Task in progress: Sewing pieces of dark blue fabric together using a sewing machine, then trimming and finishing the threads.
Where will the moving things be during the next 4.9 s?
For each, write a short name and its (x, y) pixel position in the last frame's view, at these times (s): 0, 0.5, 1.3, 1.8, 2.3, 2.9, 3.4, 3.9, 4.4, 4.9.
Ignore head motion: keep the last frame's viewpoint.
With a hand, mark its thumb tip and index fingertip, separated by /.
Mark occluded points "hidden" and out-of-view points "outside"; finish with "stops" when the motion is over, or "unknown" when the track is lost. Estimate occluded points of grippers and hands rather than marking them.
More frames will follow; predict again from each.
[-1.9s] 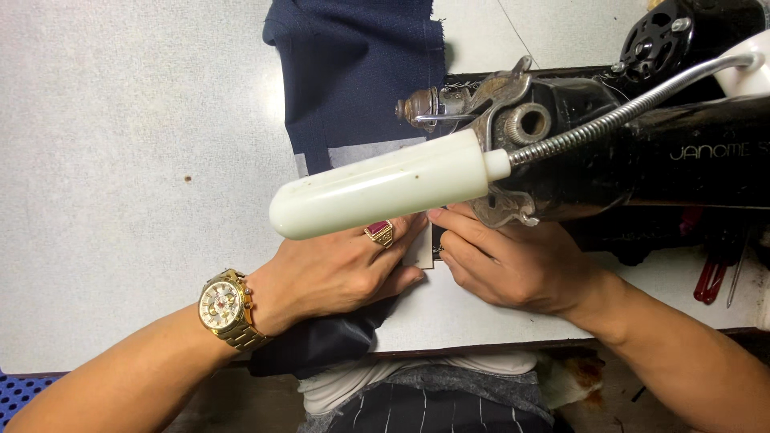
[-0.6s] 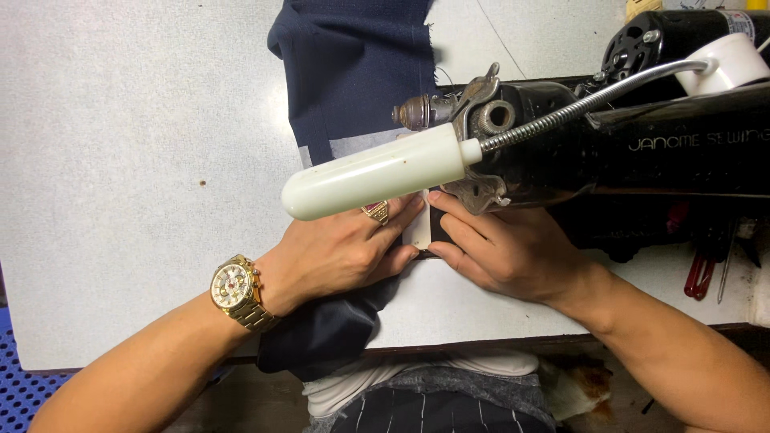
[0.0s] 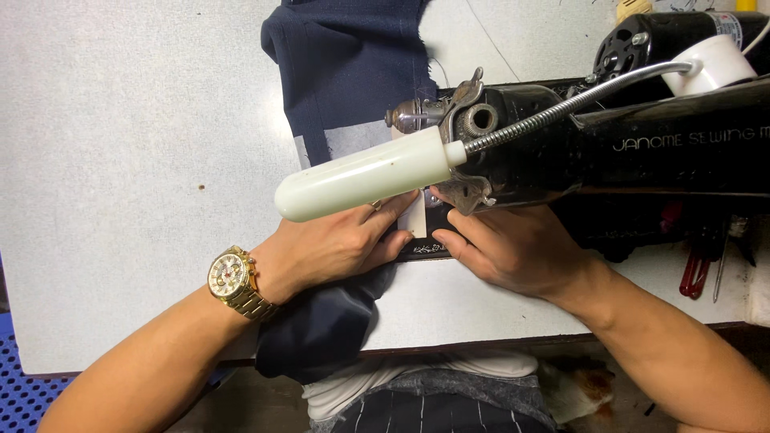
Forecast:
dark blue fabric piece: (351, 111) (345, 110) (343, 110) (335, 111) (333, 96) (336, 179) (412, 289) (356, 297) (351, 291) (335, 335)
beige cardboard strip: (414, 214) (408, 205) (407, 199) (406, 202) (407, 198) (403, 187) outside (731, 218) (719, 229) (719, 229)
red-handled thread snips: (695, 268) (695, 268) (695, 268) (695, 268) (695, 268) (695, 268) (699, 273) (703, 278) (721, 268) (718, 368)
left hand: (405, 229)/(415, 188) (402, 226)/(412, 176) (398, 221)/(407, 176) (396, 225)/(406, 185) (403, 233)/(408, 188) (413, 255)/(414, 239) outside/(767, 426) (381, 223)/(353, 217) (409, 215)/(409, 222) (386, 290)/(359, 300)
right hand: (437, 230)/(440, 206) (585, 223)/(551, 232) outside/(731, 227) unknown

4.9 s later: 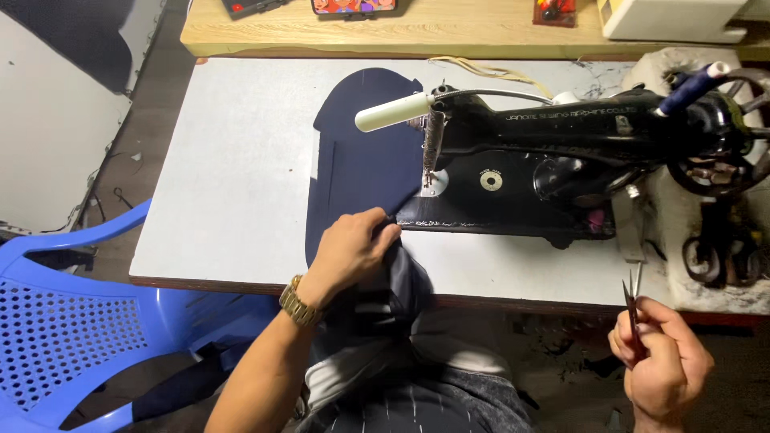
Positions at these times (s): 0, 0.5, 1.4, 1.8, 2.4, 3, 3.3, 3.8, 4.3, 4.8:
dark blue fabric piece: (367, 192) (360, 194) (342, 198) (342, 193) (343, 185) (347, 191) (352, 197) (333, 220) (374, 315) (375, 310)
red-handled thread snips: (633, 315) (426, 294) (399, 285) (411, 285) (425, 277) (512, 258) (617, 256) (606, 267) stops
left hand: (394, 228)/(376, 238) (379, 266)/(376, 282) (367, 270)/(370, 285) (353, 278)/(370, 272) (361, 276)/(367, 281) (383, 271)/(376, 274) (375, 259)/(373, 265) (339, 305)/(339, 289) (344, 322)/(350, 323) (318, 300)/(327, 293)
right hand: (637, 325)/(630, 299) (428, 312)/(422, 303) (401, 302)/(412, 285) (422, 283)/(451, 309) (432, 285)/(433, 304) (505, 268)/(511, 265) (608, 261)/(625, 268) (369, 293)/(362, 302) (422, 246)/(439, 266) (445, 239)/(439, 247)

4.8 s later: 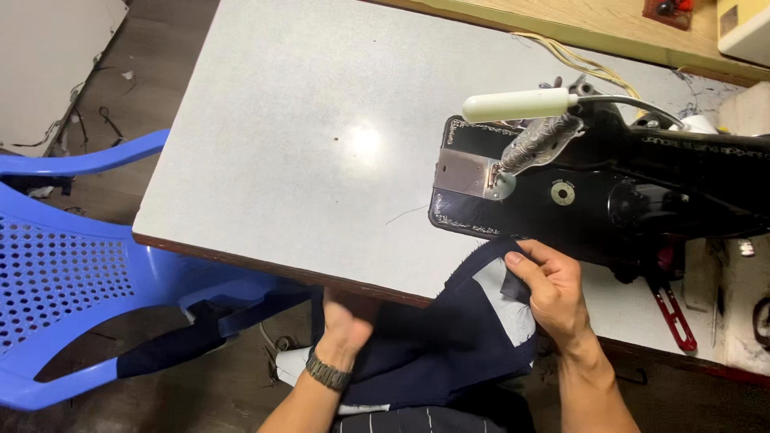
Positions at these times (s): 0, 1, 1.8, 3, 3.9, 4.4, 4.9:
dark blue fabric piece: (439, 337) (432, 348) (444, 342) (452, 333) (457, 336) (493, 314) (494, 317)
small white drawer: hidden (313, 340) (371, 330) (376, 335) (406, 314) stops
lighter with blue button: hidden hidden hidden hidden (358, 310) (440, 263) (450, 300)
left hand: (338, 286)/(349, 280) (325, 319)/(335, 308) (348, 320)/(344, 324) (349, 310)/(341, 320) (326, 313)/(330, 323) (442, 276)/(459, 255) (453, 269)/(462, 315)
right hand: (509, 255)/(499, 263) (503, 281)/(492, 274) (493, 282)/(485, 291) (487, 287)/(474, 290) (490, 285)/(476, 285) (544, 274)/(534, 263) (537, 286)/(515, 282)

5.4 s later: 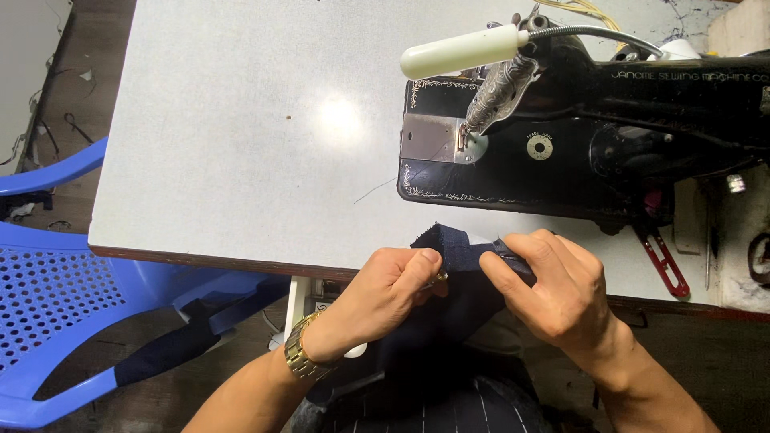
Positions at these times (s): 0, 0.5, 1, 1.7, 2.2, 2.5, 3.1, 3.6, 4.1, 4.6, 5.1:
lighter with blue button: (433, 279) (420, 257) (429, 268) (429, 265) (431, 264) (423, 263) (431, 284) (416, 266) (423, 276) (428, 284) (414, 268)
left hand: (437, 247)/(438, 298) (435, 248)/(454, 274) (429, 239)/(426, 289) (422, 232)/(419, 286) (425, 233)/(425, 282) (420, 234)/(430, 279) (429, 254)/(432, 301) (449, 271)/(438, 285) (425, 250)/(430, 299) (428, 249)/(430, 302) (447, 271)/(442, 283)
right hand: (502, 259)/(481, 257) (497, 266)/(482, 260) (482, 274)/(473, 265) (480, 271)/(473, 264) (480, 272)/(472, 266) (484, 271)/(474, 265) (478, 272)/(469, 267) (479, 273)/(470, 265) (475, 275)/(467, 268) (477, 274)/(467, 268) (485, 276)/(471, 267)

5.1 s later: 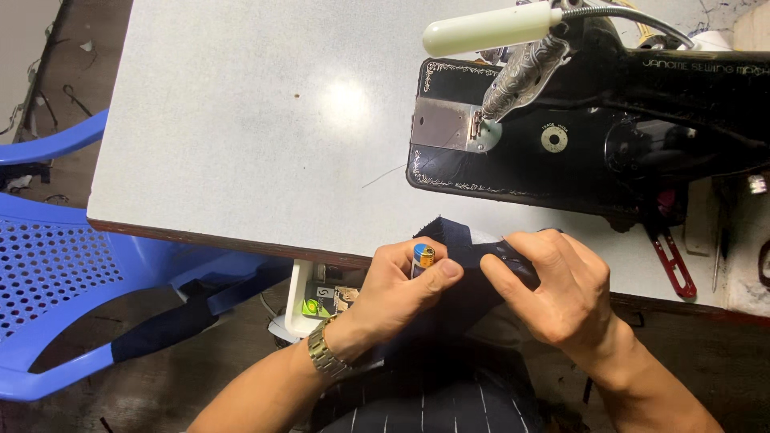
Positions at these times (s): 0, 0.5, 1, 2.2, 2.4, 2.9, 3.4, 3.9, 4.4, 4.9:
lighter with blue button: (422, 259) (437, 274) hidden (434, 264) (433, 264) (418, 258) (435, 260) (418, 249) (422, 256) (433, 260)
left hand: (456, 263)/(449, 275) (438, 241)/(444, 293) (448, 249)/(448, 285) (432, 230)/(442, 279) (434, 229)/(444, 281) (424, 226)/(445, 275) (431, 232)/(437, 281) (455, 250)/(424, 274) (419, 217)/(450, 269) (438, 227)/(441, 287)
right hand: (498, 269)/(483, 260) (494, 268)/(479, 259) (498, 264)/(484, 257) (486, 268)/(477, 262) (489, 269)/(479, 262) (515, 247)/(491, 260) (506, 252)/(488, 261) (505, 251)/(488, 258) (488, 247)/(491, 229) (514, 244)/(494, 245)

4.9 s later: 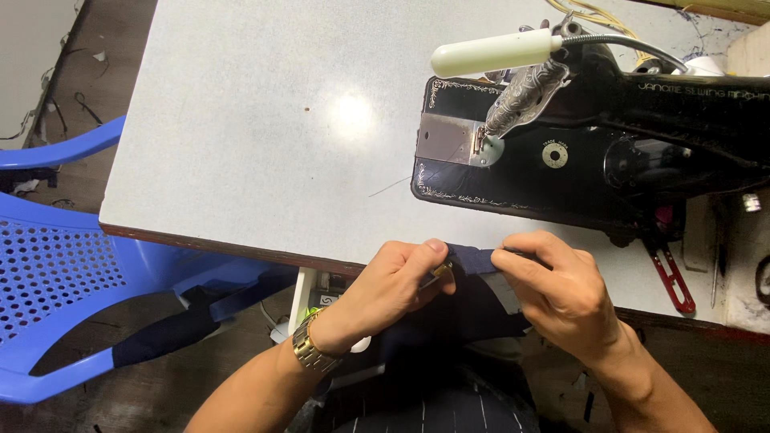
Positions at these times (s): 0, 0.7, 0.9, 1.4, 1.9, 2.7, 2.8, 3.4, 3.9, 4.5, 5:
lighter with blue button: (438, 271) (440, 273) (424, 257) (434, 275) (445, 275) (425, 263) (424, 264) (443, 282) (434, 275) (421, 266) (435, 281)
left hand: (443, 238)/(445, 298) (441, 238)/(443, 295) (466, 261)/(430, 288) (438, 238)/(456, 291) (443, 245)/(454, 292) (457, 262)/(456, 282) (464, 266)/(456, 282) (442, 254)/(455, 299) (451, 259)/(440, 299) (460, 270)/(447, 289) (438, 244)/(457, 300)
right hand: (517, 257)/(497, 257) (515, 258)/(496, 265) (513, 267)/(490, 271) (521, 268)/(494, 264) (515, 275)/(491, 268) (511, 270)/(486, 269) (506, 273)/(484, 271) (507, 272)/(485, 271) (512, 271)/(490, 272) (517, 274)/(492, 274) (526, 259)/(499, 266)

